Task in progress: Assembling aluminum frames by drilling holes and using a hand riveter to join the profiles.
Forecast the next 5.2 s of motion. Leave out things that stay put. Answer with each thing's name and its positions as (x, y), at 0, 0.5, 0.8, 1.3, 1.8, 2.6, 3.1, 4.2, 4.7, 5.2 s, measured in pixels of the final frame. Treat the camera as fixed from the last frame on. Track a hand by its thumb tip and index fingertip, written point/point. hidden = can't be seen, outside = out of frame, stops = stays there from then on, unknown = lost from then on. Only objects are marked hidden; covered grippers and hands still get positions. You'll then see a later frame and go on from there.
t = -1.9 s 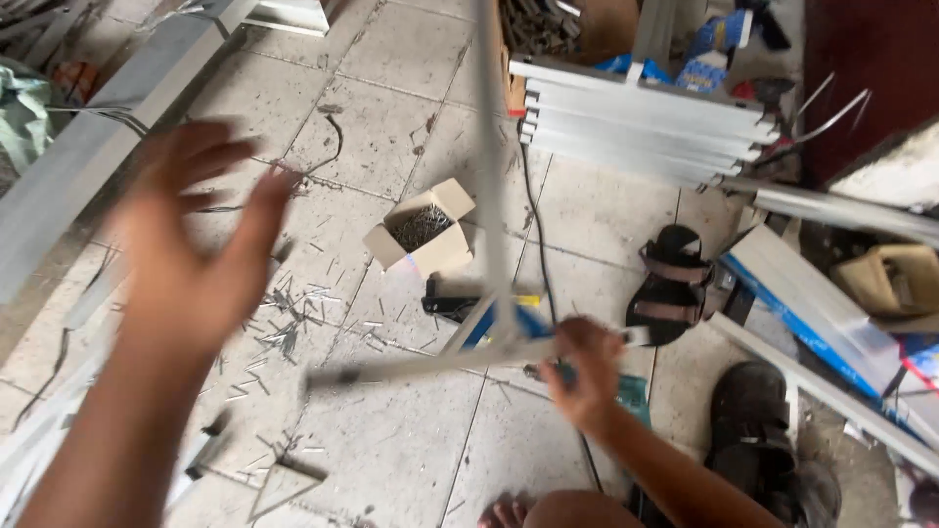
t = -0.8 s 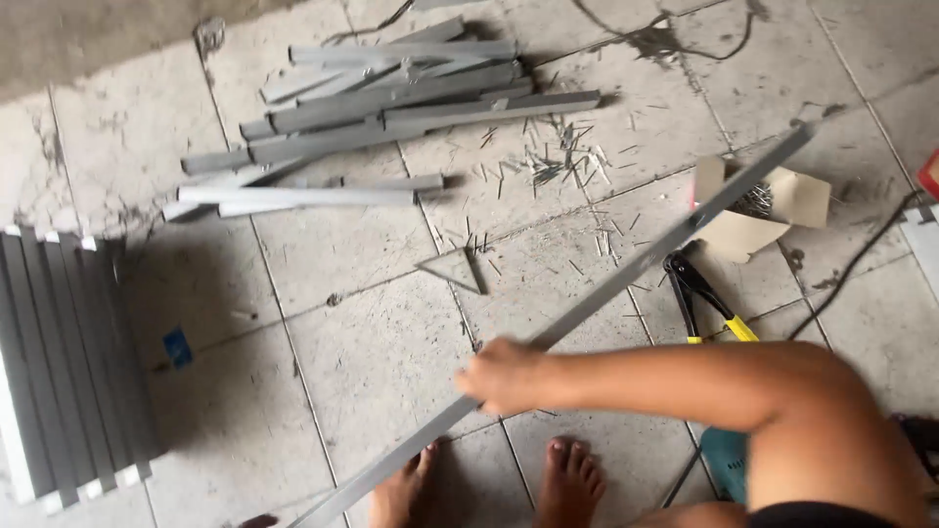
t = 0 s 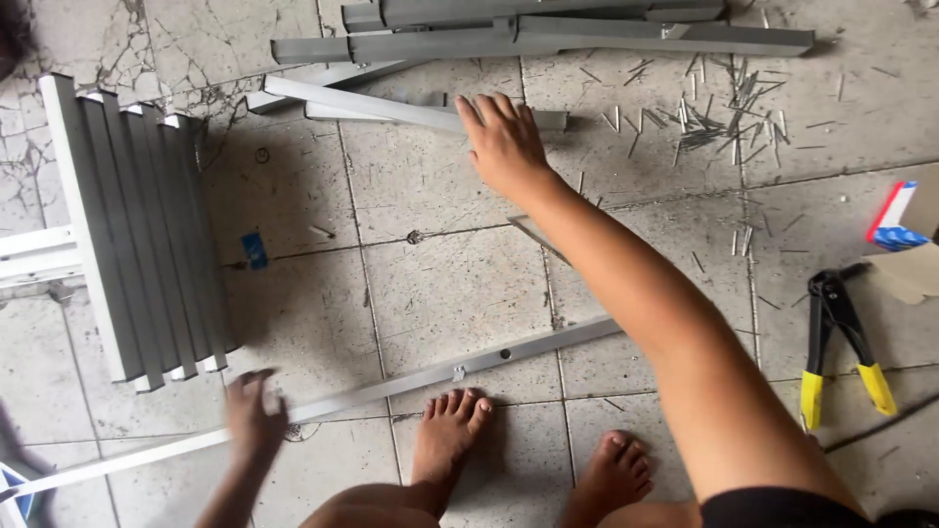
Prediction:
long aluminum profile with T-end: (301, 414) (378, 364) (408, 368) (368, 369) (387, 372) (360, 391) (538, 339) (514, 338) (506, 339) (544, 335)
short aluminum crossbar: (389, 107) (597, 189) (647, 274) (617, 269) (588, 270) (606, 262) (628, 296) (643, 291) stops
teal electric drill: (781, 474) (781, 474) (781, 474) (781, 474) (781, 474) (781, 474) (781, 474) (739, 460) (700, 417) (678, 404)
left hand: (279, 400)/(275, 370) (521, 327)/(534, 288) (543, 327)/(552, 311) (546, 322)/(554, 308) (486, 349)/(529, 306) (582, 318)/(568, 305) (624, 319)/(643, 298) (619, 336)/(653, 319) (619, 339)/(652, 322) (619, 354)/(652, 325)
right hand: (476, 149)/(460, 102) (675, 296)/(680, 274) (647, 371)/(673, 356) (631, 365)/(639, 338) (618, 365)/(640, 331) (634, 353)/(639, 322) (683, 400)/(709, 378) outside/(785, 473) (746, 508)/(736, 420) (723, 460)/(660, 384)

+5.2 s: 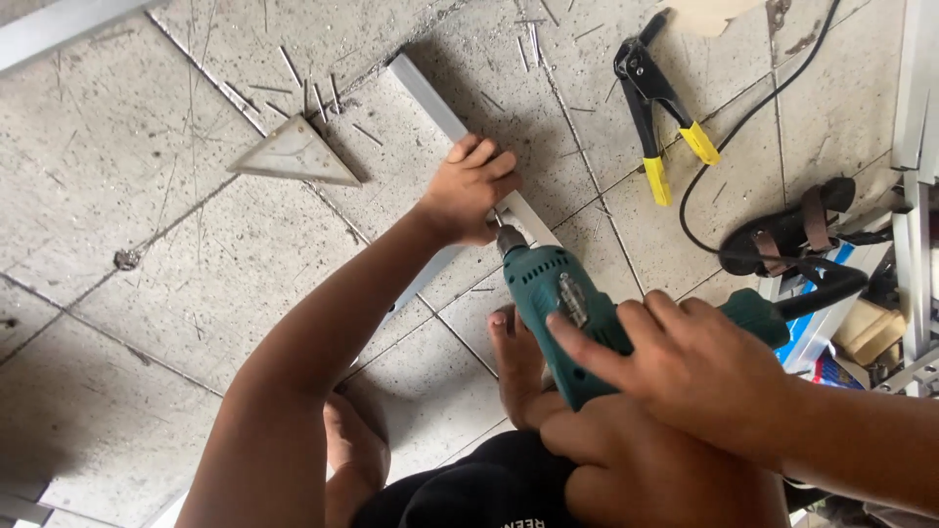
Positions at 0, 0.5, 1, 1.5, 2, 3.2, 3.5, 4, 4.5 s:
long aluminum profile with T-end: (411, 290) (414, 293) (417, 286) (420, 278) (416, 275) (275, 446) stops
short aluminum crossbar: (484, 161) (489, 171) (489, 167) (487, 166) (485, 161) (528, 177) stops
teal electric drill: (580, 323) (568, 326) (550, 321) (544, 314) (537, 302) (685, 264) stops
black hand riveter with yellow grips: (657, 110) (657, 110) (657, 110) (657, 110) (657, 110) (657, 110) (670, 113) (501, 284) (451, 352)
left hand: (497, 231)/(515, 183) (493, 232)/(515, 187) (495, 226)/(511, 186) (498, 225)/(510, 184) (492, 220)/(506, 176) (285, 370)/(284, 306) (414, 357)/(427, 323) (512, 290)/(485, 281) (485, 345)/(452, 311)
right hand: (635, 346)/(554, 310) (615, 349)/(536, 321) (594, 344)/(516, 316) (589, 334)/(510, 306) (578, 328)/(513, 298) (668, 231)/(701, 239) (617, 131)/(647, 73) (566, 164)/(562, 162) outside

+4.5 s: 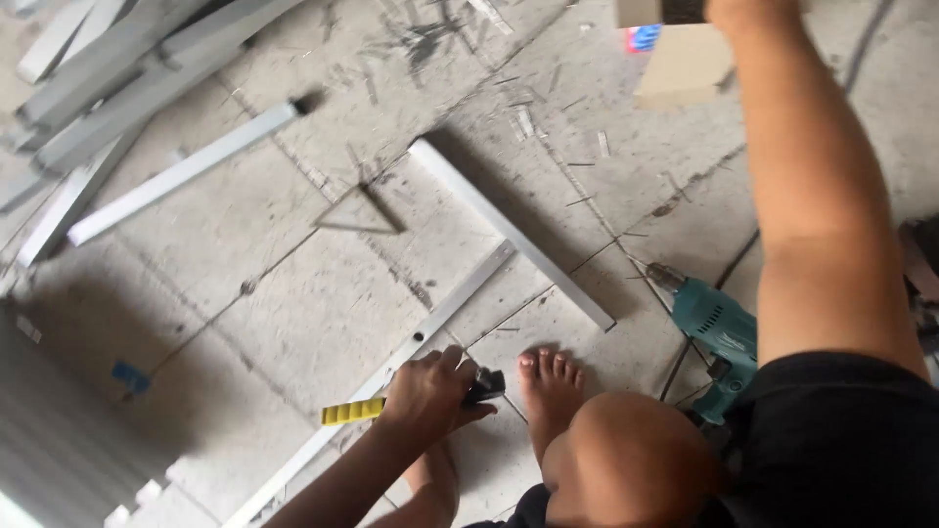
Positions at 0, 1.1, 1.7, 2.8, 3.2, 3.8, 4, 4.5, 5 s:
long aluminum profile with T-end: (315, 444) (315, 444) (315, 444) (400, 353) (394, 332) (383, 336) (376, 339) (325, 390) (325, 390)
short aluminum crossbar: (512, 233) (512, 233) (512, 233) (494, 225) (474, 201) (459, 211) (447, 213) (439, 230) (439, 230)
black hand riveter with yellow grips: (433, 396) (410, 392) (464, 305) (531, 303) (546, 301) (513, 289) (520, 286) (516, 283) (525, 298)
small metal rivet: hidden (462, 357) (449, 262) (508, 254) (526, 242) hidden hidden hidden hidden
left hand: (489, 409)/(461, 372) (470, 386)/(449, 366) (506, 307)/(468, 286) (500, 265)/(517, 235) (495, 246)/(516, 214) (497, 238)/(507, 227) (504, 244)/(503, 228) (491, 241)/(544, 242) (472, 242)/(523, 263)
right hand: (669, 12)/outside (465, 340)/(479, 345) (466, 352)/(462, 317) (561, 337)/(560, 362) (574, 342)/(563, 351) (541, 328)/(565, 317) (550, 322)/(573, 318) (542, 308)/(567, 334) (538, 358)/(568, 343)

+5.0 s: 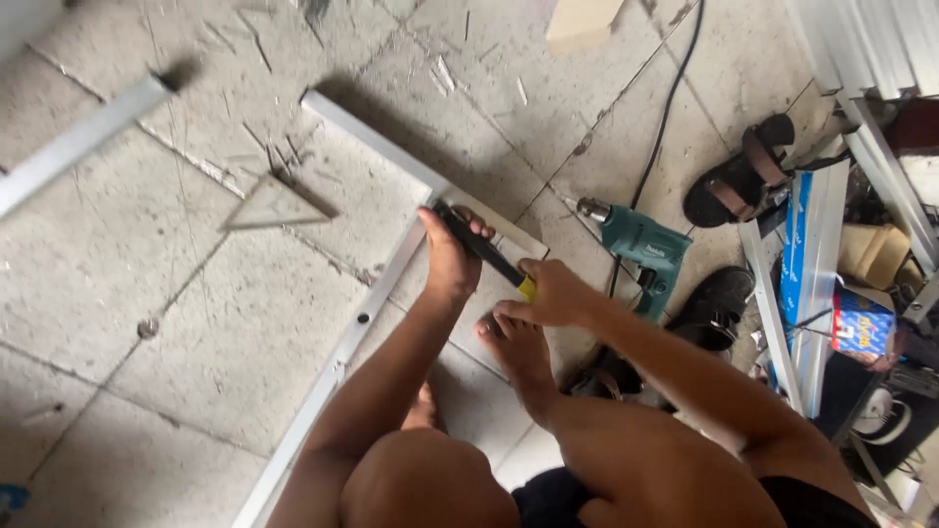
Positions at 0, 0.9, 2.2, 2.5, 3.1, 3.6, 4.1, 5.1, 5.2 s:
long aluminum profile with T-end: (308, 411) (308, 411) (308, 411) outside outside outside outside outside outside
short aluminum crossbar: (425, 176) (425, 176) (425, 176) (436, 249) (211, 397) outside outside outside outside
black hand riveter with yellow grips: (484, 252) (489, 264) (538, 117) (539, 203) stops
left hand: (408, 209)/(466, 219) (399, 205)/(459, 207) (344, 445)/(287, 439) (303, 480)/(289, 470) outside outside outside outside outside
right hand: (505, 308)/(525, 286) (529, 300)/(538, 255) (541, 162)/(550, 135) (450, 241)/(460, 235) (279, 288)/(232, 282) outside outside outside outside

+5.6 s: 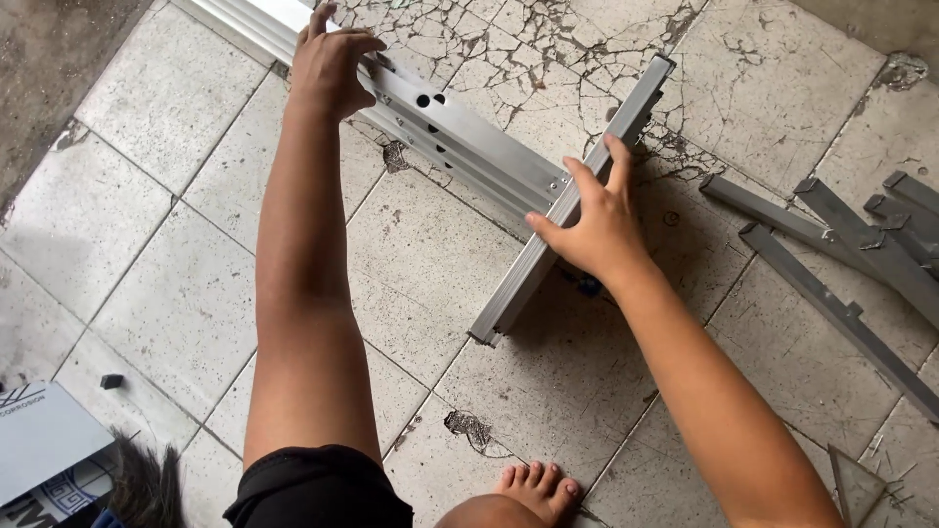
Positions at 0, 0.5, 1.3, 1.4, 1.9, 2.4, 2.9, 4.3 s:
long aluminum profile with T-end: (359, 51) (369, 49) (390, 46) (391, 39) (399, 42) (414, 51) (750, 140) (750, 140)
short aluminum crossbar: (572, 198) (568, 199) (579, 191) (578, 191) (574, 193) (580, 196) (497, 73) (497, 73)
left hand: (356, 102)/(379, 45) (374, 98)/(384, 45) (373, 100)/(393, 40) (385, 83)/(395, 31) (384, 87)/(393, 42) (396, 105)/(400, 3) (547, 440)/(535, 430) unknown
right hand: (532, 214)/(566, 159) (549, 194)/(564, 165) (555, 189)/(564, 180) (554, 185)/(563, 179) (551, 189)/(559, 178) (561, 193)/(569, 177) outside unknown

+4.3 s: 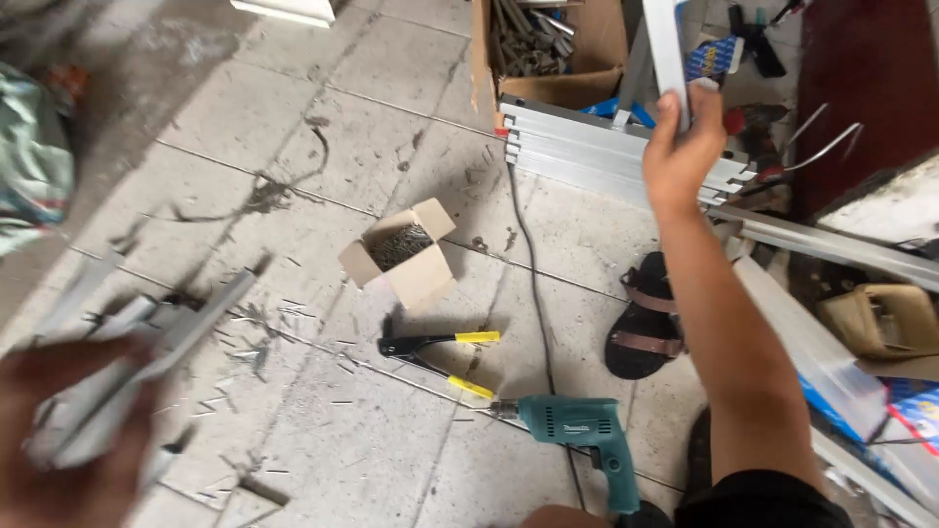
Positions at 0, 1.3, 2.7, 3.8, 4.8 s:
long aluminum profile with T-end: (668, 59) (369, 488) outside (335, 522) outside
short aluminum crossbar: (249, 416) (249, 416) (249, 416) (456, 379) (411, 399)
left hand: (139, 383)/(113, 347) outside outside outside/(329, 494) (392, 433)/(377, 432)
right hand: (671, 99)/(677, 90) (356, 502)/(331, 496) (392, 467)/(377, 460) (457, 412)/(457, 392) (429, 405)/(413, 387)

